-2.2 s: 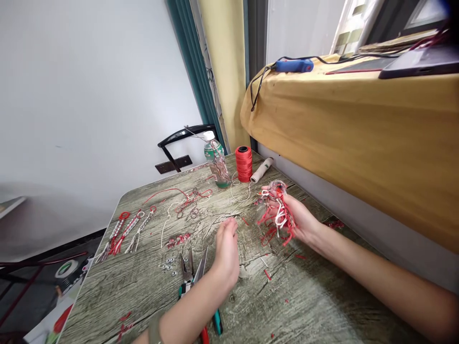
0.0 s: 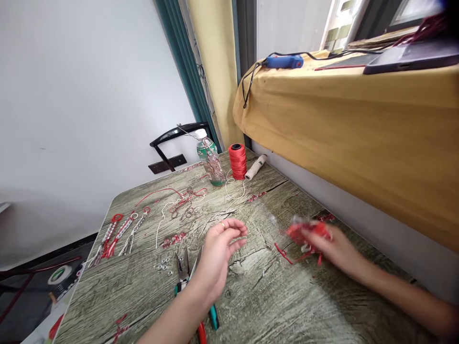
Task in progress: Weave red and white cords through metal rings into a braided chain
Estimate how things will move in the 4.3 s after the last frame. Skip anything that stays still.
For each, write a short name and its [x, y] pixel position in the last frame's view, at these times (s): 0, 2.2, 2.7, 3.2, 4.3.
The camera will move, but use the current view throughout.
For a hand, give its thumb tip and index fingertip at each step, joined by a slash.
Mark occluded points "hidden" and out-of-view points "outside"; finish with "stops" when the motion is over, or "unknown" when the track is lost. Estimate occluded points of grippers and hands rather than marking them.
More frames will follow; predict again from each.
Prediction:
tangled bundle of red and white cord scraps: [307, 234] [271, 207] [264, 211] [258, 215] [180, 173]
left hand: [242, 231]/[243, 227] [278, 202]/[268, 170] [287, 212]/[294, 183] [276, 229]/[284, 210] [179, 172]/[177, 168]

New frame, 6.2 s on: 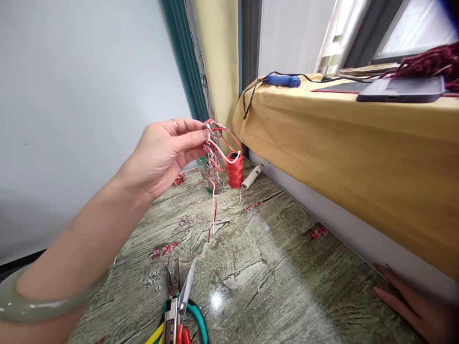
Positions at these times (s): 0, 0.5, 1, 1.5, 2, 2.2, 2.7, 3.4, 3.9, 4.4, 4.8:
long red cord: [224, 143] [243, 152] [251, 196] [242, 222] [255, 242] stops
long white cord: [218, 167] [231, 179] [246, 184] [251, 223] [281, 248] stops
dark multicolored cord strands: [212, 164] [222, 163] [229, 195] [212, 209] [206, 221] [215, 232] [199, 226] [193, 233] [194, 236] [189, 239] [208, 217]
left hand: [211, 135]/[211, 131] [222, 140]/[223, 135] [239, 164]/[241, 161] [220, 190]/[222, 193] [217, 201]/[223, 201] [229, 208]/[234, 207] [194, 211]/[198, 208] [187, 217]/[188, 210] [189, 222]/[190, 215] [188, 223]/[193, 216] [211, 208]/[213, 209]

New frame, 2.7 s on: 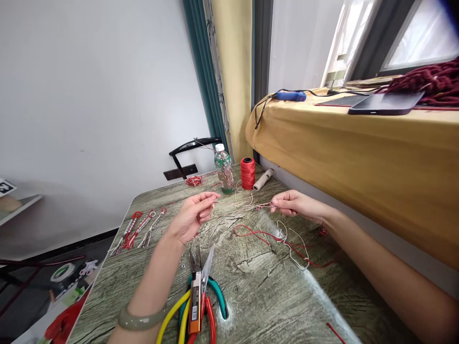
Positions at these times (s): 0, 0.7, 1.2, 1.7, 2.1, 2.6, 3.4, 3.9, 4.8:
dark multicolored cord strands: [222, 208] [215, 216] [217, 218] [215, 222] [229, 207] [245, 184] [249, 190] [256, 197] [261, 202]
left hand: [218, 199]/[220, 197] [211, 205]/[210, 201] [212, 209]/[212, 205] [212, 210]/[215, 205] [229, 200]/[230, 201] [230, 155]/[223, 155] [248, 180]/[255, 180] [258, 197]/[267, 201] [270, 226]/[274, 235]
right hand: [272, 203]/[271, 214] [274, 197]/[271, 200] [276, 196]/[274, 195] [221, 226]/[220, 227] [235, 186]/[234, 192] [247, 170]/[244, 174] [248, 173]/[246, 176] [254, 171]/[252, 172] [259, 164]/[254, 162]

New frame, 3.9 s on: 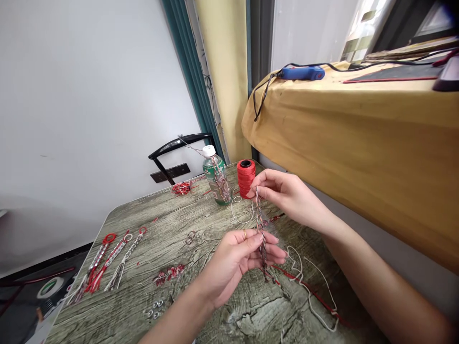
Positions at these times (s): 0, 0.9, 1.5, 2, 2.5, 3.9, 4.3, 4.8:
long red cord: [290, 277] [290, 277] [290, 277] [276, 266] [256, 252] [261, 250] [258, 244] [242, 246]
long white cord: [310, 287] [310, 287] [310, 287] [310, 287] [310, 284] [246, 195] [251, 220] [223, 245]
dark multicolored cord strands: [261, 234] [267, 244] [286, 186] [323, 250] [326, 239] [323, 213] [331, 214] hidden
left hand: [264, 233]/[278, 240] [285, 286]/[292, 302] [241, 254]/[247, 247] [256, 256]/[255, 260] [291, 251]/[295, 257] [191, 217]/[186, 222] [205, 240]/[202, 244] [206, 207]/[208, 205]
right hand: [257, 190]/[253, 191] [263, 178]/[255, 174] [282, 183]/[267, 183] [326, 176]/[313, 183] [326, 175]/[315, 180] [305, 173]/[301, 182] [296, 198]/[303, 205] [276, 213]/[271, 213]

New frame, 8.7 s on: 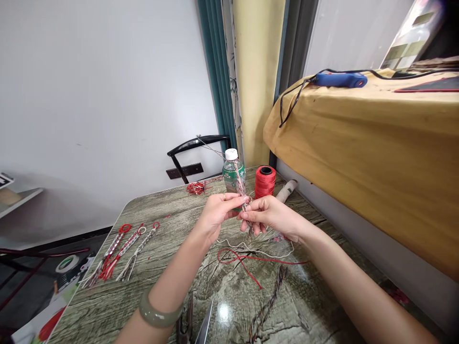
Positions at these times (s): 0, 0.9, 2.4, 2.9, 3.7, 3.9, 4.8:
small metal ring: [248, 200] [247, 210] hidden hidden [241, 215] [243, 213] [246, 213]
left hand: [248, 198]/[250, 202] [247, 209]/[247, 211] [244, 212]/[246, 217] [246, 221]/[247, 222] [241, 214]/[241, 211] [241, 209]/[245, 208] [246, 212]/[245, 209]
right hand: [240, 216]/[242, 228] [248, 203]/[251, 212] [240, 222]/[240, 228] [243, 221]/[244, 227] [249, 211]/[245, 203] [244, 220]/[241, 198] [250, 214]/[249, 221]

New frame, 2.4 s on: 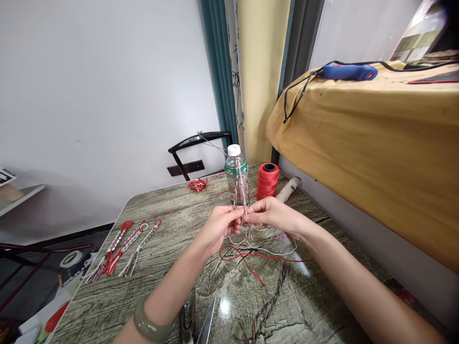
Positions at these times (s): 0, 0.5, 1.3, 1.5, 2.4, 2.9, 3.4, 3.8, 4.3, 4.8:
left hand: [247, 209]/[249, 214] [249, 218]/[251, 219] [244, 211]/[244, 208] [244, 206]/[248, 205] [249, 209]/[248, 206] [249, 209]/[248, 206] [250, 211]/[248, 208] [251, 211]/[249, 209] [240, 203]/[242, 214] [251, 216]/[251, 228]
right hand: [243, 219]/[243, 225] [247, 218]/[248, 224] [252, 208]/[248, 200] [248, 217]/[244, 194] [253, 211]/[252, 218] [249, 211]/[250, 217] [255, 212]/[245, 204] [256, 215]/[255, 219] [256, 211]/[260, 220] [249, 204]/[252, 217]

